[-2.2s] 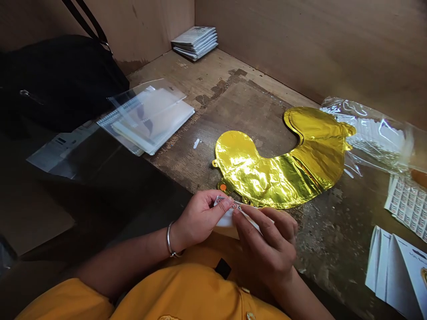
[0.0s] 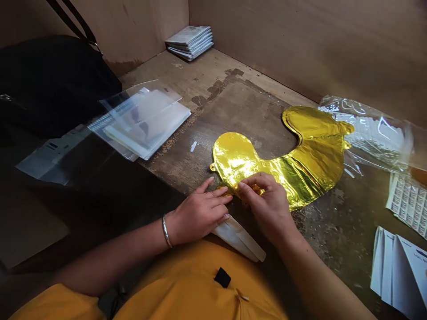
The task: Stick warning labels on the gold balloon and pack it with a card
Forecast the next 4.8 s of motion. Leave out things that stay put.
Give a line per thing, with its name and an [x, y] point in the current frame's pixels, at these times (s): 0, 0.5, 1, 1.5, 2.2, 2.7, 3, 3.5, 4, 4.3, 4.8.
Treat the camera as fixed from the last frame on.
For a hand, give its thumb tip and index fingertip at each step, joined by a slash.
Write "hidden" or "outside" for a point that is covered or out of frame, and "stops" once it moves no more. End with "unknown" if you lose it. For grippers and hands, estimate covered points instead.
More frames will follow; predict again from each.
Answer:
nearly empty white label backing sheet: [240, 238] [240, 235] [239, 235] [239, 234] [237, 231] [241, 230] [242, 239] [245, 234] [244, 229] [245, 228] [247, 234]
left hand: [228, 214]/[226, 214] [228, 215]/[226, 214] [227, 214]/[226, 214] [224, 216]/[223, 216] [219, 214]/[220, 217] [225, 208]/[224, 207] [236, 211]/[229, 209] [239, 207]/[230, 207] [237, 204]/[229, 207] [237, 205]/[231, 207] [237, 212]/[231, 215]
right hand: [240, 183]/[240, 189] [233, 181]/[233, 186] [230, 182]/[232, 186] [236, 191]/[228, 185] [233, 187]/[226, 186] [238, 172]/[246, 185] [239, 167]/[248, 181] [247, 198]/[249, 168] [348, 126]/[345, 133] [354, 143]/[342, 141] [259, 224]/[261, 233]

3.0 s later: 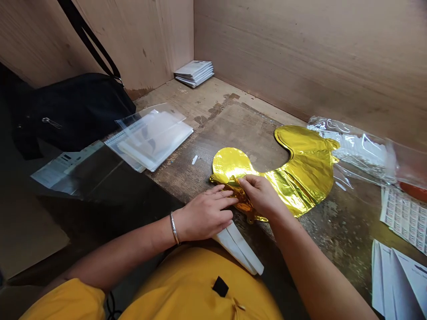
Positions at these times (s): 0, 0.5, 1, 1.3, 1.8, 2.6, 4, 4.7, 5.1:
nearly empty white label backing sheet: [239, 247] [242, 243] [241, 238] [241, 237] [243, 241] [231, 241] [233, 237] [231, 232] [231, 233]
small CE warning sticker: hidden hidden hidden hidden [233, 218] [232, 219] hidden [231, 197] [228, 197]
left hand: [233, 220]/[227, 218] [236, 216]/[227, 216] [234, 213]/[226, 216] [234, 214]/[228, 216] [233, 220]/[228, 223] [236, 225]/[231, 228] [228, 225]/[234, 217] [218, 214]/[222, 216] [217, 214]/[221, 215]
right hand: [235, 179]/[244, 191] [243, 207]/[244, 180] [331, 144]/[331, 150] [332, 158]/[325, 156] [253, 231]/[256, 241] [240, 230]/[233, 224] [253, 216]/[253, 216] [235, 193]/[235, 198] [233, 194]/[233, 198]

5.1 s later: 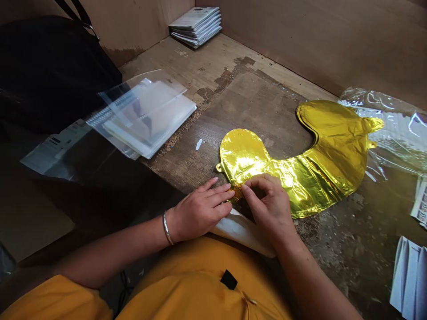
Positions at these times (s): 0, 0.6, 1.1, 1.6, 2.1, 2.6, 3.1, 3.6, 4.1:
gold foil letter C balloon: [311, 174] [311, 174] [311, 174] [315, 175] [317, 173] [319, 175] [319, 176] [294, 175] [316, 190]
nearly empty white label backing sheet: [243, 231] [242, 233] [243, 233] [245, 236] [249, 238] [251, 237] [251, 239] [255, 242] [296, 277]
left hand: [226, 209]/[230, 209] [225, 208]/[229, 209] [223, 208]/[228, 210] [221, 211]/[228, 209] [220, 207]/[225, 207] [230, 205]/[231, 204] [237, 208]/[242, 206] [237, 205]/[246, 209] [284, 263]/[296, 268]
right hand: [245, 186]/[244, 191] [242, 185]/[241, 189] [259, 173]/[256, 171] [245, 193]/[236, 188] [255, 174]/[263, 193] [255, 173]/[264, 188] [257, 194]/[253, 183] [396, 114]/[394, 114] [296, 314]/[301, 252]

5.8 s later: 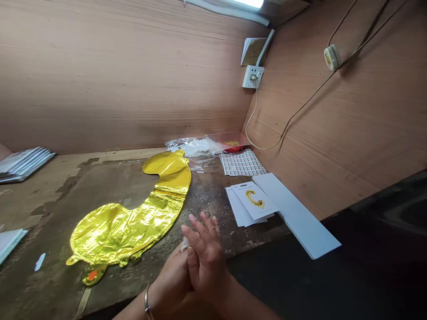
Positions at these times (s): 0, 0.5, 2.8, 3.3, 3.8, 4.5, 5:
nearly empty white label backing sheet: [185, 244] hidden outside hidden hidden hidden hidden
right hand: [187, 255]/[181, 233] [186, 265]/[179, 257] [273, 318]/[269, 315] unknown

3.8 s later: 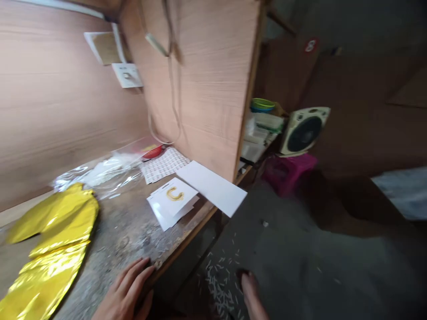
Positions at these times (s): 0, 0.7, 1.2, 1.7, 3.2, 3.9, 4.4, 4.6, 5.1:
full sheet of CE warning labels: [164, 164] [164, 164] [164, 164] [163, 165] [61, 285] [71, 319] outside outside [102, 267]
left hand: [150, 290]/[155, 268] [142, 294]/[156, 268] [146, 287]/[155, 267] [144, 288]/[155, 268] unknown

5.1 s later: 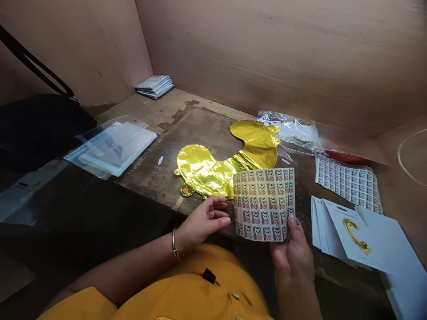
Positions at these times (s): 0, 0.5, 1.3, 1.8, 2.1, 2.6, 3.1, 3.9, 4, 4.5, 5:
full sheet of CE warning labels: [264, 204] [270, 207] [257, 206] [247, 249] [240, 242] [233, 239] [232, 237] [229, 230] [228, 230] [226, 236] [229, 236]
left hand: [233, 222]/[229, 202] [250, 232]/[238, 194] [242, 218]/[241, 205] [224, 206]/[232, 216] [229, 218]/[230, 213] [232, 214]/[235, 212] [232, 219]/[235, 221] [230, 217]/[233, 219] [229, 217]/[235, 219] [226, 221]/[230, 225] [228, 220]/[228, 207]
right hand: [289, 214]/[287, 213] [296, 215]/[284, 206] [298, 239]/[299, 214] [264, 221]/[257, 216] [264, 214]/[262, 209] [261, 211]/[267, 194] [246, 212]/[242, 206] [237, 216]/[233, 210] [234, 216]/[229, 211] [231, 218]/[228, 217] [234, 214]/[231, 219]

